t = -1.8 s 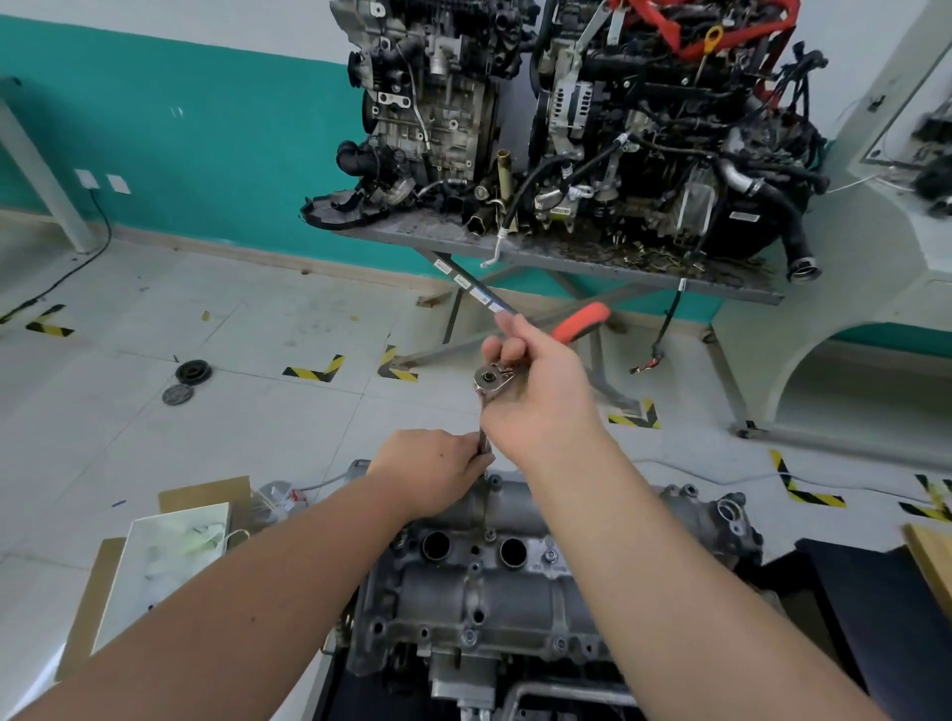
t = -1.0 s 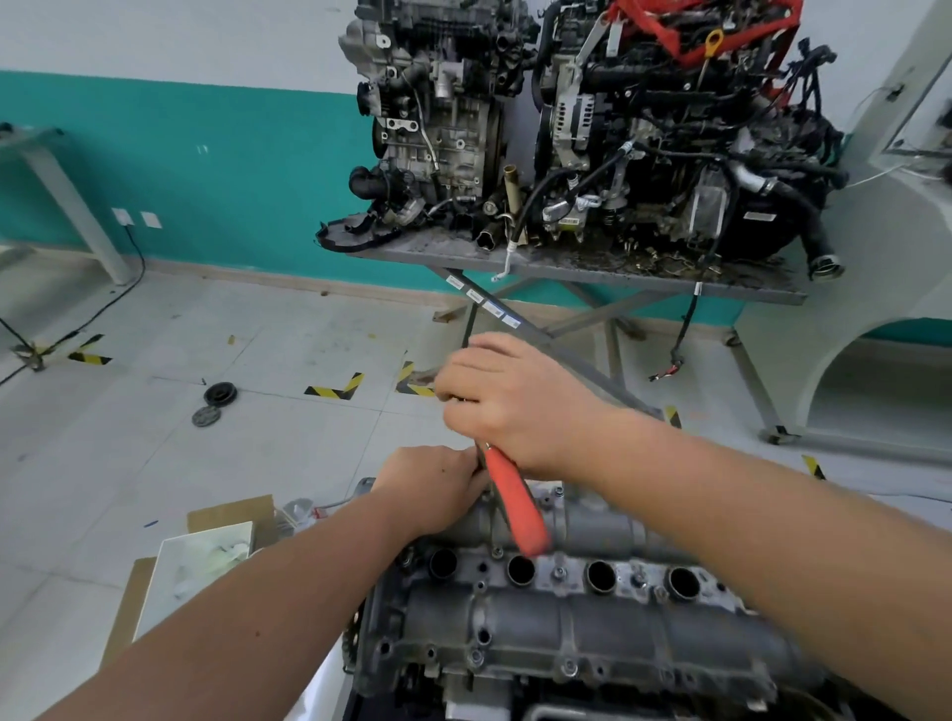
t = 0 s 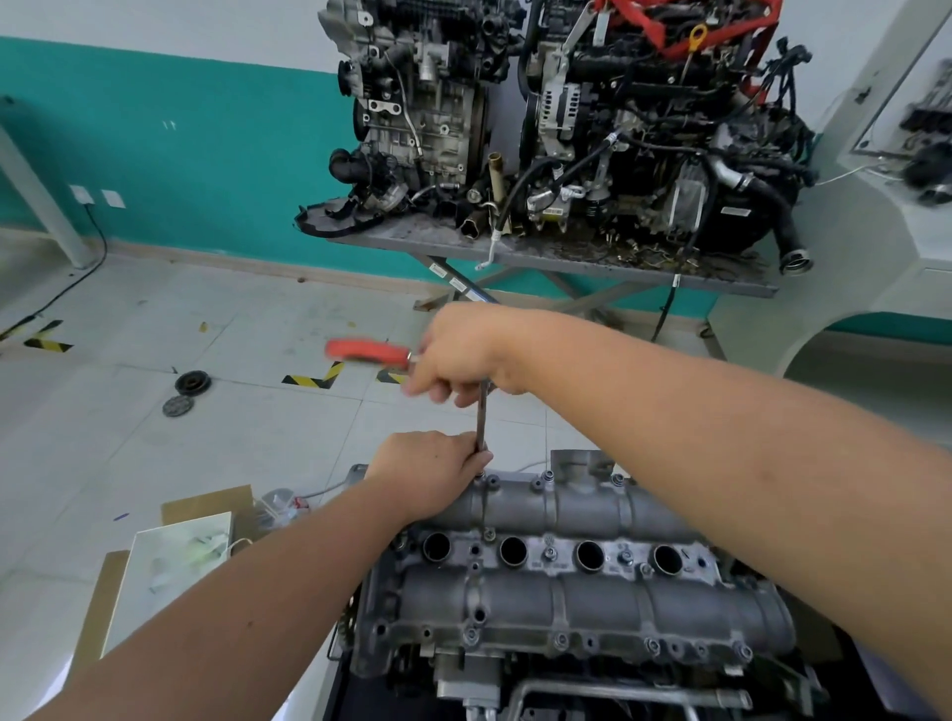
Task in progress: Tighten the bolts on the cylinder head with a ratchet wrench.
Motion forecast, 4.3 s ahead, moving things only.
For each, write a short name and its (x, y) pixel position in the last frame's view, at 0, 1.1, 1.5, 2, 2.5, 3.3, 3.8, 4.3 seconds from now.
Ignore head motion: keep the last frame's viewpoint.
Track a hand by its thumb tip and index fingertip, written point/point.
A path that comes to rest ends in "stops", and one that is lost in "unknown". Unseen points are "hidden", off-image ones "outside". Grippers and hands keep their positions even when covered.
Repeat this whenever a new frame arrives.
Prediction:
ratchet wrench with red handle and extension bar: (408, 358) (491, 439) (439, 447) (406, 408) (540, 360) (487, 439) (405, 405) (402, 368)
left hand: (485, 446)/(470, 446) (467, 452)/(446, 465) (487, 447)/(466, 454) (484, 445)/(472, 429) (461, 454)/(443, 470) (464, 451)/(451, 465) (486, 451)/(475, 446) (480, 445)/(467, 446)
right hand: (404, 390)/(415, 394) (454, 374)/(436, 391) (452, 407)/(456, 403) (407, 429)/(441, 427) (483, 336)/(486, 345) (461, 378)/(445, 399) unknown

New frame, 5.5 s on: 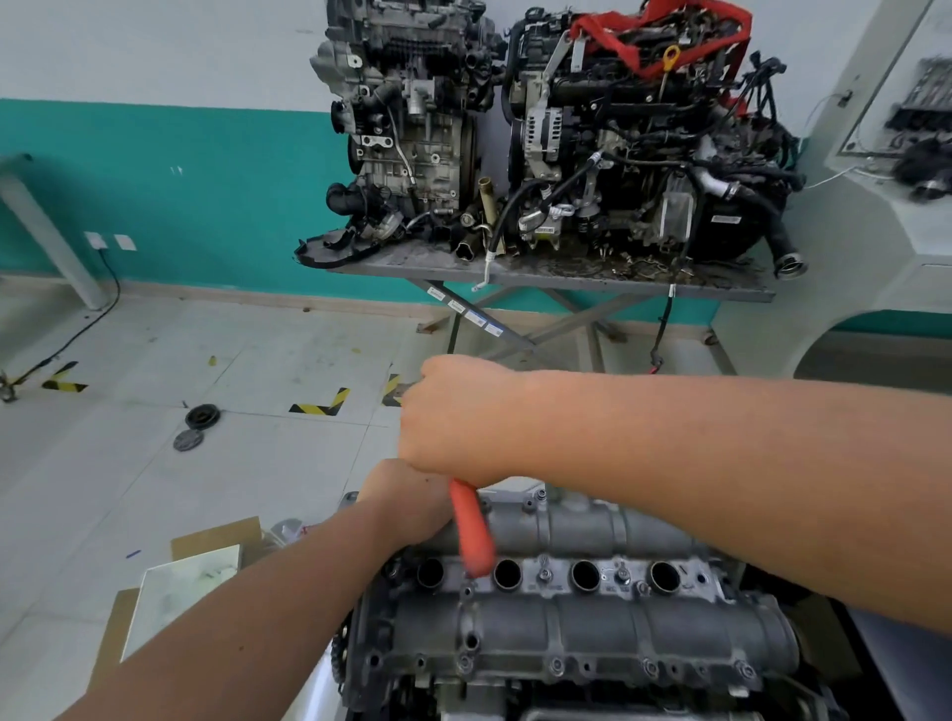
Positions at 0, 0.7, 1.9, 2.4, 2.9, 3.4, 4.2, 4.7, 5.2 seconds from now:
ratchet wrench with red handle and extension bar: hidden (396, 380) (471, 490) (399, 402) (483, 354) (399, 383) (406, 366) (395, 403) (389, 404)

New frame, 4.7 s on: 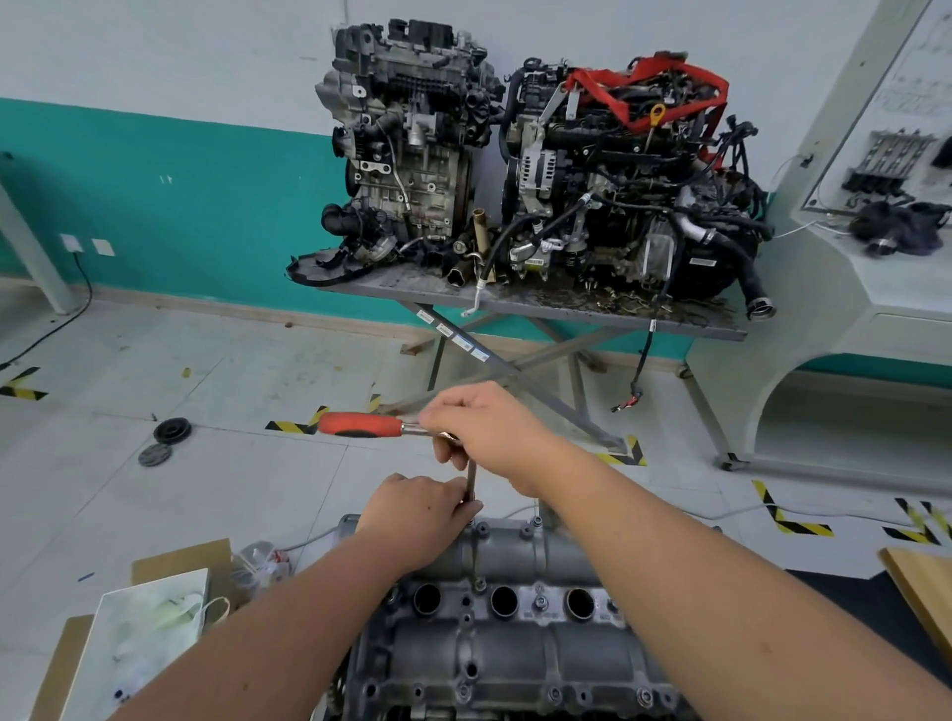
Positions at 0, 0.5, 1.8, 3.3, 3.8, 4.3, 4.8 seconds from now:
ratchet wrench with red handle and extension bar: (402, 427) (402, 428) (441, 390) (415, 417) (423, 402) (540, 415) (459, 469)
left hand: (474, 495)/(451, 494) (458, 479)/(456, 463) (454, 374)/(473, 387) (443, 399)/(496, 413) (457, 411)/(472, 416) (533, 412)/(498, 419) (483, 407)/(508, 397)
right hand: (421, 411)/(415, 434) (444, 426)/(433, 424) (453, 427)/(454, 422) (467, 587)/(506, 533) (465, 587)/(501, 531) (460, 574)/(502, 528) (461, 576)/(503, 530)

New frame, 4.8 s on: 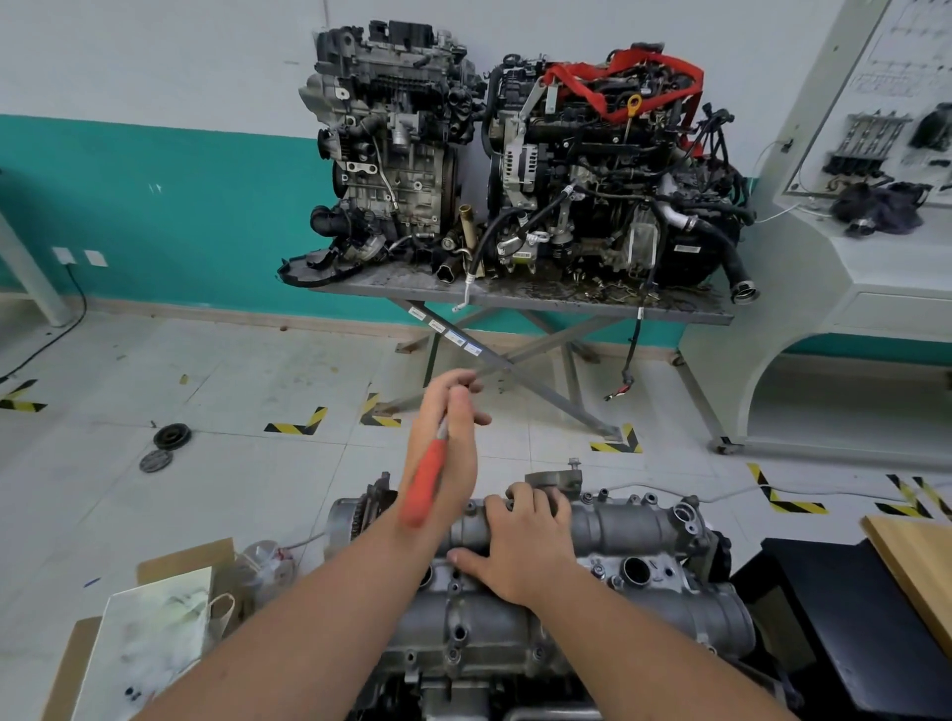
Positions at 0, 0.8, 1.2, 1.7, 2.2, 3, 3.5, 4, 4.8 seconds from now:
ratchet wrench with red handle and extension bar: (439, 443) (498, 372) (521, 434) (438, 436) (427, 367) (507, 448) (407, 369) (476, 374) (390, 414)
left hand: (459, 384)/(483, 374) (489, 381)/(479, 401) (533, 415)/(481, 427) (460, 379)/(486, 378) (453, 361)/(471, 383) (522, 427)/(473, 420) (437, 359)/(464, 387) (478, 395)/(481, 410) (436, 376)/(475, 387)
right hand: (450, 550)/(491, 508) (452, 548)/(490, 508) (445, 486)/(457, 497) (461, 482)/(459, 501) (445, 479)/(463, 500) (447, 474)/(448, 488) (447, 479)/(461, 500) stops

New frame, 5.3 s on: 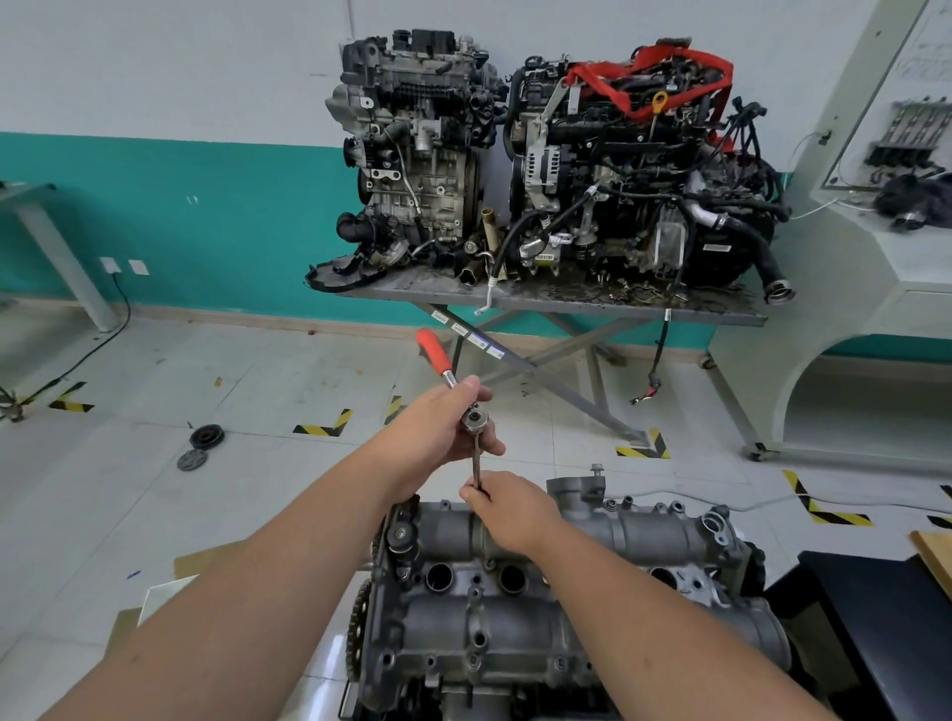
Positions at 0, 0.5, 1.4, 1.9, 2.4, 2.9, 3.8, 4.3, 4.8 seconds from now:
ratchet wrench with red handle and extension bar: (448, 376) (513, 479) (465, 373) (530, 431) (428, 446) (470, 373) (423, 442) (464, 370) (515, 463)
left hand: (471, 380)/(490, 397) (536, 433)/(492, 443) (483, 378)/(493, 391) (522, 420)/(482, 428) (456, 387)/(493, 382) (481, 385)/(492, 397) (443, 382)/(485, 378) (481, 390)/(486, 403) (531, 433)/(491, 432)

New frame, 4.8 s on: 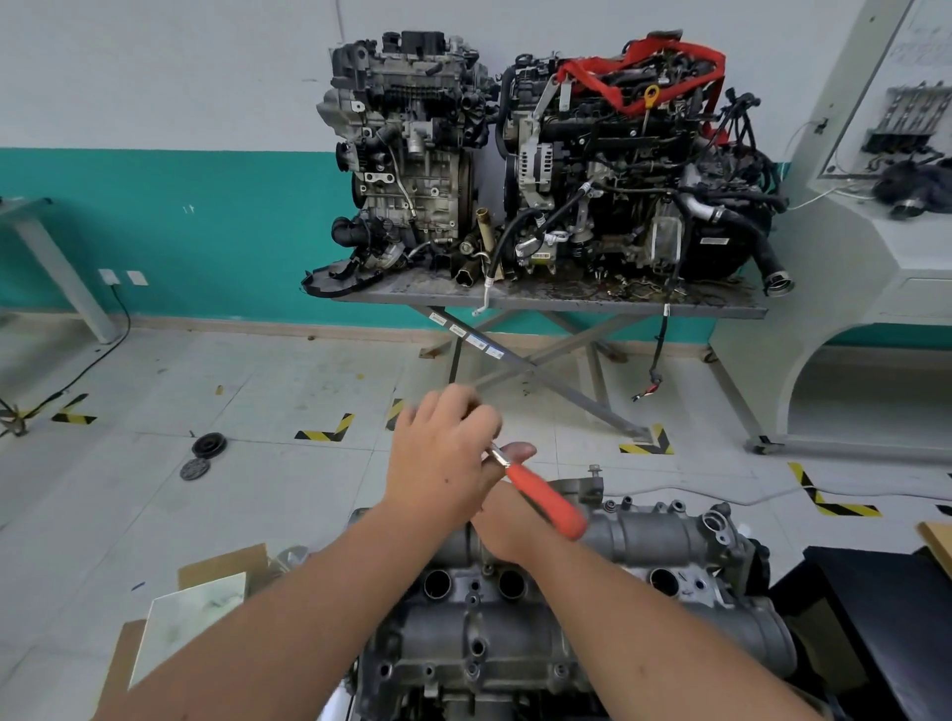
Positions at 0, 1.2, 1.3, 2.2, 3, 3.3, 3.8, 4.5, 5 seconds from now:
ratchet wrench with red handle and extension bar: (510, 467) (453, 374) (454, 373) (441, 377) (373, 252) (443, 330) (537, 370) (538, 420) (540, 424)
left hand: (523, 437)/(483, 436) (475, 368)/(481, 404) (473, 372)/(481, 404) (457, 380)/(463, 403) (394, 236)/(389, 256) (462, 346)/(483, 346) (564, 399)/(582, 395) (578, 443)/(588, 449) (579, 447)/(588, 451)
right hand: (471, 493)/(470, 502) (469, 493)/(475, 500) (471, 499)/(477, 500) (473, 503)/(481, 506) (415, 415)/(428, 411) (473, 477)/(476, 475) (551, 510)/(561, 513) (545, 555)/(553, 552) (544, 562)/(539, 544)

